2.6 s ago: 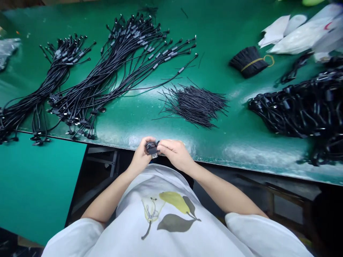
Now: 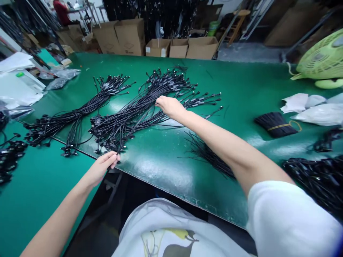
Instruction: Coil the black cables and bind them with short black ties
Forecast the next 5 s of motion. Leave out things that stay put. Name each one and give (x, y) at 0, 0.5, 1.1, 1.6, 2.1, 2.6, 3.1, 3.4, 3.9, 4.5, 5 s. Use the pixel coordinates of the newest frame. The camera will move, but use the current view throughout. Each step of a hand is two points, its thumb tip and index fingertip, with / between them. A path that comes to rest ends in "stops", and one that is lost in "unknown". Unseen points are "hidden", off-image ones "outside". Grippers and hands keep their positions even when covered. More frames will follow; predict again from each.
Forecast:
black cable: (135, 126) (117, 130) (156, 166) (166, 173) (169, 178) (176, 186) (189, 199) (194, 180) (176, 188) (174, 188) (175, 215)
left hand: (118, 154)/(120, 160) (111, 163)/(114, 166) (123, 180)/(136, 178) (168, 189)/(170, 190) (161, 183)/(165, 189) (181, 201)/(175, 203) (188, 202)/(187, 208) (183, 192)/(178, 200) (171, 189)/(170, 179) (165, 187)/(171, 183) (190, 229)/(183, 222)

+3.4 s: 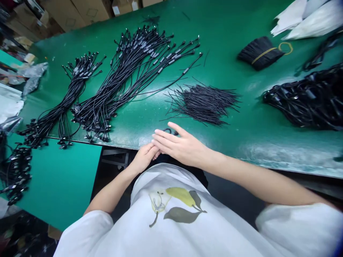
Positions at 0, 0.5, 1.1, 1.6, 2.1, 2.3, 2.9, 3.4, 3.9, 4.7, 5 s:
black cable: (168, 133) (157, 146) (155, 146) (155, 164) (159, 173) (158, 170) (159, 173) (159, 171) (166, 166) (173, 132) (173, 131)
left hand: (160, 146)/(159, 154) (152, 147)/(152, 140) (145, 146)/(149, 142) (164, 168)/(164, 168) (166, 165)/(170, 173) (164, 161)/(169, 172) (161, 163)/(170, 175) (162, 155)/(170, 172) (167, 161)/(166, 172) (172, 137)/(171, 144) (172, 136)/(173, 142)
right hand: (165, 146)/(157, 143) (171, 145)/(171, 147) (164, 149)/(169, 151) (163, 157)/(167, 158) (166, 164)/(169, 161) (166, 165)/(168, 162) (169, 166)/(161, 162) (169, 166)/(163, 162) (169, 166)/(174, 163) (227, 88)/(224, 91) (239, 88)/(236, 89)

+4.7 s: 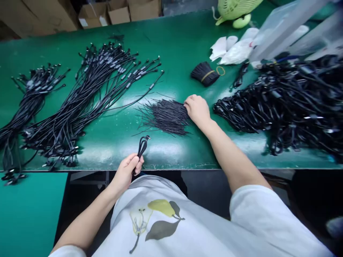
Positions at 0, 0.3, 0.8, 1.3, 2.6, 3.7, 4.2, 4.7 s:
black cable: (141, 148) (140, 147) (140, 148) (137, 171) (128, 157) (161, 143) hidden hidden
short black tie: hidden (190, 102) (140, 157) hidden (128, 153) hidden hidden hidden
left hand: (140, 155)/(141, 161) (140, 154)/(143, 158) (136, 157)/(141, 152) (139, 173)/(135, 176) (123, 162)/(126, 155) (166, 153)/(160, 141) (138, 158)/(143, 154) (51, 122)/(49, 119)
right hand: (185, 102)/(184, 104) (192, 103)/(191, 103) (140, 161)/(138, 161) (138, 177)/(139, 172) (130, 153)/(134, 157) (162, 152)/(158, 142) unknown

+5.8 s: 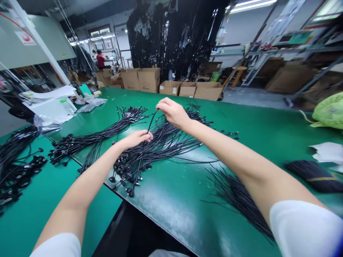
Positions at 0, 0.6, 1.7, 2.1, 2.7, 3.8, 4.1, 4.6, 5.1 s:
black cable: (153, 118) (160, 126) (170, 197) (205, 233) (205, 233) outside outside outside (224, 253)
left hand: (148, 135)/(150, 138) (133, 150)/(135, 154) (157, 214)/(163, 207) (214, 253)/(206, 247) (197, 230)/(201, 253) outside outside outside outside
right hand: (160, 108)/(154, 109) (211, 145)/(219, 147) (261, 206)/(246, 198) unknown

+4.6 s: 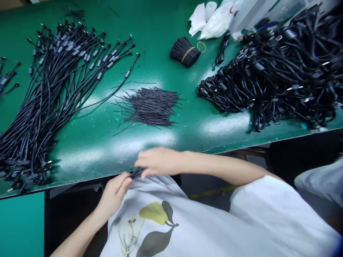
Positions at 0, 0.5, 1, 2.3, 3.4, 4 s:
black cable: (136, 173) (125, 161) (129, 165) (122, 164) (122, 181) (112, 154)
short black tie: hidden (168, 96) (183, 101) (124, 174) hidden hidden
left hand: (131, 177)/(131, 185) (121, 170)/(126, 175) (125, 175)/(131, 179) (115, 175)/(126, 167) (127, 179)/(125, 185) (113, 163)/(119, 153)
right hand: (141, 165)/(142, 162) (172, 94)/(170, 97) (185, 97)/(183, 98) (126, 174)/(130, 174) (126, 182)/(130, 179) (114, 161)/(119, 162)

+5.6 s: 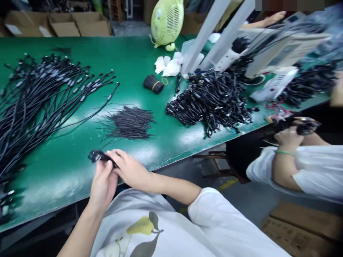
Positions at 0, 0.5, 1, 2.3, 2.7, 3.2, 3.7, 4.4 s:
black cable: hidden hidden hidden outside (30, 199) outside (0, 183) (59, 178)
left hand: (112, 159)/(111, 153) (102, 175)/(108, 169) outside unknown

